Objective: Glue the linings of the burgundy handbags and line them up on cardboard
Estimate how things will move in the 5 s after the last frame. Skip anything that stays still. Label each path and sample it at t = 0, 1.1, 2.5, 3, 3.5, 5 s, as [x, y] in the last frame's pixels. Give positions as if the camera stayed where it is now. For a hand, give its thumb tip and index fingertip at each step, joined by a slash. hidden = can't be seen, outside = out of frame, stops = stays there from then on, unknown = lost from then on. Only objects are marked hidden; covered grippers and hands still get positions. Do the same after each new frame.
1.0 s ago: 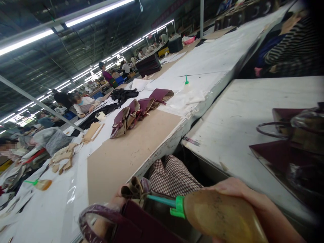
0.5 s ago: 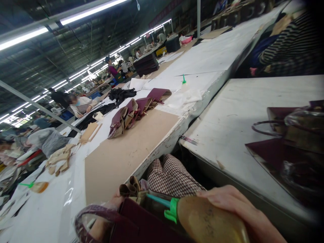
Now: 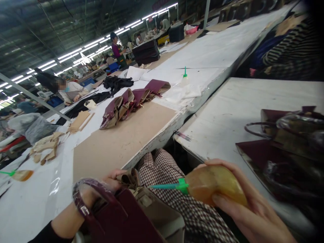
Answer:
amber glue bottle with green nozzle: [213, 186] [201, 189] [206, 199] [218, 178] [200, 174] [206, 194]
burgundy handbag: [129, 216] hidden [145, 223] [155, 205] [155, 206] [155, 218]
right hand: [216, 192]/[211, 167] [199, 197]/[198, 171] [202, 207]/[195, 185] [217, 172]/[215, 169] [198, 176]/[201, 163] [201, 187]/[204, 183]

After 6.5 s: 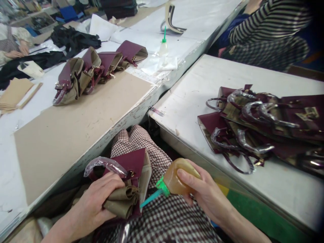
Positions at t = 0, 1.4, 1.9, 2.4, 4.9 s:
amber glue bottle with green nozzle: [180, 178] hidden hidden [251, 155] hidden
burgundy handbag: [122, 184] hidden hidden hidden [42, 95]
burgundy handbag with gold clasp: [294, 118] [294, 118] [294, 118] [294, 118] [154, 164]

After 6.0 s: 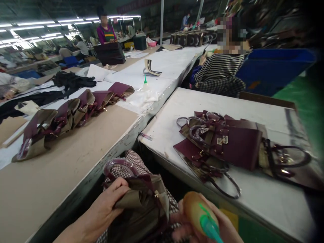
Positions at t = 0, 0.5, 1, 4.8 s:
amber glue bottle with green nozzle: [200, 213] [188, 205] [183, 191] [147, 176]
burgundy handbag with gold clasp: [142, 206] [144, 206] [139, 197] [82, 209]
left hand: [121, 205]/[130, 203] [133, 194]/[138, 181] [148, 218]/[156, 187] [93, 196]/[109, 178]
right hand: [196, 195]/[184, 216] [185, 184]/[172, 200] [183, 173]/[168, 186] [145, 183]/[146, 163]

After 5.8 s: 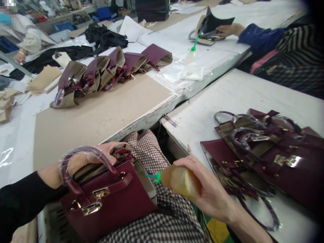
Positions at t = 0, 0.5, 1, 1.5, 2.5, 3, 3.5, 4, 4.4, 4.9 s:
amber glue bottle with green nozzle: [180, 181] [179, 189] [186, 171] [175, 159] [170, 156] [169, 156] [170, 162] [170, 168] [170, 168] [171, 187]
burgundy handbag with gold clasp: [108, 198] [107, 200] [114, 191] [119, 184] [120, 183] [120, 183] [121, 185] stops
right hand: [179, 186]/[175, 166] [183, 195]/[171, 177] [184, 172]/[183, 157] [171, 159]/[176, 147] [166, 158]/[168, 146] [165, 159]/[169, 147] [166, 162]/[169, 151] [168, 164]/[169, 159] [167, 165]/[170, 159] [169, 184]/[167, 174]

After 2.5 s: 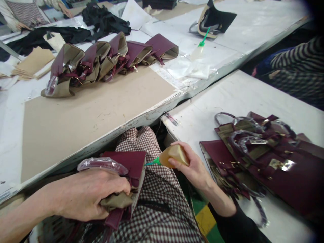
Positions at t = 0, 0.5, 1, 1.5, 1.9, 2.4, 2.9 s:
amber glue bottle with green nozzle: [173, 157] [172, 156] [172, 162] [173, 169] [173, 168] [175, 190] [182, 184]
left hand: [99, 207]/[120, 202] [99, 209]/[121, 205] [100, 209]/[121, 206] [99, 212]/[121, 210] [101, 209]/[122, 208] [102, 207]/[121, 205] [101, 208]/[123, 205]
right hand: [169, 159]/[172, 146] [168, 159]/[172, 147] [169, 163]/[172, 151] [171, 165]/[171, 159] [170, 165]/[172, 159] [174, 187]/[170, 176] [180, 182]/[180, 171]

